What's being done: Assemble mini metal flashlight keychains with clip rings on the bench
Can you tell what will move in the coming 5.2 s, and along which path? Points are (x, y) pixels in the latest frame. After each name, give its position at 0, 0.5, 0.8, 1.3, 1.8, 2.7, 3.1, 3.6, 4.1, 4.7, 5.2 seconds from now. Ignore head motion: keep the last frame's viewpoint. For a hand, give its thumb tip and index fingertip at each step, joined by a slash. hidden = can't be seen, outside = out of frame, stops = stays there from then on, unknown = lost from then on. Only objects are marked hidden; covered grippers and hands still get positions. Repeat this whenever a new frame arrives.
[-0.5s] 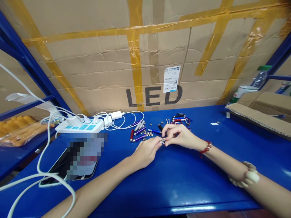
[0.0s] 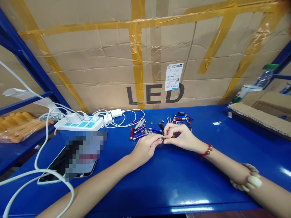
silver mini flashlight: (161, 139) (161, 138) (160, 137) (159, 136) (153, 136) (153, 136) (152, 135) (154, 136) (156, 139) stops
left hand: (160, 140)/(165, 139) (160, 139)/(165, 137) (159, 138)/(164, 135) (160, 137)/(164, 136) (159, 134)/(160, 134) (158, 134)/(156, 135) (159, 135)/(156, 134) (160, 137)/(157, 135) (161, 138)/(158, 137) (163, 141)/(160, 131) (161, 141)/(161, 130)
right hand: (163, 142)/(170, 143) (162, 141)/(169, 142) (163, 139)/(167, 140) (163, 137)/(164, 137) (170, 126)/(167, 123) (173, 136)/(174, 135) (177, 138)/(174, 138) (175, 137)/(173, 137) (176, 137)/(172, 137) (167, 141)/(160, 138) (166, 143)/(157, 139)

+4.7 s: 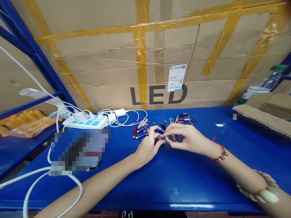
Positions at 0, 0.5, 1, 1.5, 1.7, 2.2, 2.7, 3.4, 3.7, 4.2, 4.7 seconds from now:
left hand: (164, 140)/(162, 131) (163, 140)/(163, 129) (164, 140)/(163, 131) (164, 140)/(163, 133) (163, 139)/(163, 131) (166, 139)/(166, 141) stops
right hand: (169, 140)/(162, 137) (168, 142)/(159, 138) (168, 138)/(162, 135) (164, 141)/(159, 139) (165, 139)/(161, 137) (171, 136)/(171, 131) (179, 136)/(176, 133) (175, 137)/(175, 133) (180, 138)/(176, 136) (179, 138)/(175, 137) (175, 137)/(175, 135)

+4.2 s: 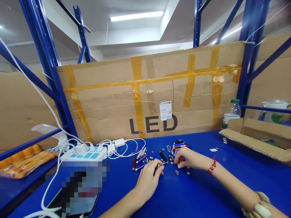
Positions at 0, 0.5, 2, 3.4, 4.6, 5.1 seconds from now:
left hand: (162, 165)/(164, 170) (162, 164)/(163, 168) (159, 162)/(163, 160) (160, 166)/(166, 164) (159, 164)/(161, 158) (160, 163)/(162, 161)
right hand: (177, 167)/(174, 166) (173, 166)/(174, 163) (163, 162)/(157, 159) (161, 167)/(166, 169) (167, 150)/(170, 155) (172, 154)/(170, 152)

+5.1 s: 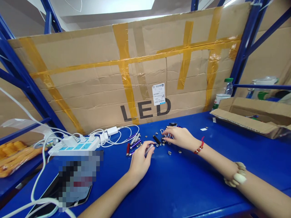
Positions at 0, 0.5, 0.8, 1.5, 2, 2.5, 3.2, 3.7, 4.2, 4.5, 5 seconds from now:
left hand: (153, 147)/(155, 145) (153, 149)/(155, 145) (152, 148)/(154, 145) (151, 146)/(153, 144) (152, 146)/(154, 144) (152, 146)/(154, 144) (152, 147)/(155, 144) (151, 146)/(155, 143) (151, 147)/(157, 144) (151, 146)/(155, 151) (151, 146)/(155, 150)
right hand: (165, 138)/(163, 136) (163, 140)/(159, 142) (163, 141)/(159, 140) (160, 139)/(157, 136) (161, 139)/(155, 137) (159, 141)/(155, 139) (159, 143)/(157, 140) (155, 141)/(152, 141) (154, 145)/(153, 139) (153, 146)/(154, 143) (155, 147)/(153, 145)

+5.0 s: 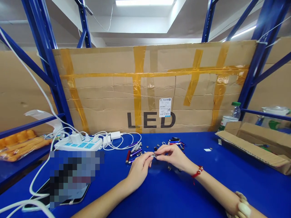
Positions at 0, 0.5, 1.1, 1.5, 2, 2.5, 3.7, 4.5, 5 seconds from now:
silver mini flashlight: (152, 156) (154, 160) (151, 160) (150, 159) (149, 157) (147, 157) (145, 156) (142, 155) (142, 154)
silver carabiner clip: hidden hidden hidden hidden hidden hidden (161, 149) (149, 154) (150, 156)
left hand: (152, 156)/(155, 161) (152, 161)/(152, 165) (152, 161)/(152, 162) (153, 160)/(152, 160) (152, 157)/(154, 152) (152, 154)/(153, 153) (151, 156)/(147, 158) (147, 152)/(144, 156) (146, 152)/(145, 155)
right hand: (156, 158)/(154, 155) (155, 164)/(159, 165) (154, 159)/(160, 162) (154, 158)/(159, 161) (155, 155)/(156, 158) (165, 146)/(163, 147) (164, 151)/(163, 153) (153, 156)/(153, 157) (152, 159)/(148, 154)

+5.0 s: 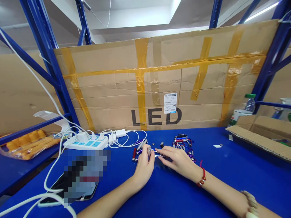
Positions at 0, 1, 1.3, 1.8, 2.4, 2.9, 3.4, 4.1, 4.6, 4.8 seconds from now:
silver mini flashlight: (149, 152) (153, 154) (152, 152) (158, 155) (157, 154) (156, 153) (159, 155) (184, 132) (194, 131) (191, 133)
silver carabiner clip: (157, 154) (160, 156) (163, 147) (161, 147) (160, 147) (162, 149) hidden hidden hidden hidden
left hand: (153, 150)/(152, 153) (158, 152)/(155, 157) (156, 151)/(155, 153) (161, 157)/(162, 156) (161, 155)/(162, 154) (160, 154)/(161, 152) (163, 159)/(163, 153) (160, 161)/(164, 158) stops
right hand: (160, 157)/(155, 152) (160, 158)/(160, 161) (164, 149)/(163, 152) (165, 150)/(159, 148) (164, 150)/(158, 149) (162, 153)/(156, 143) (163, 147)/(158, 149) (191, 130)/(188, 129) (202, 129)/(197, 129) (198, 133)/(194, 132)

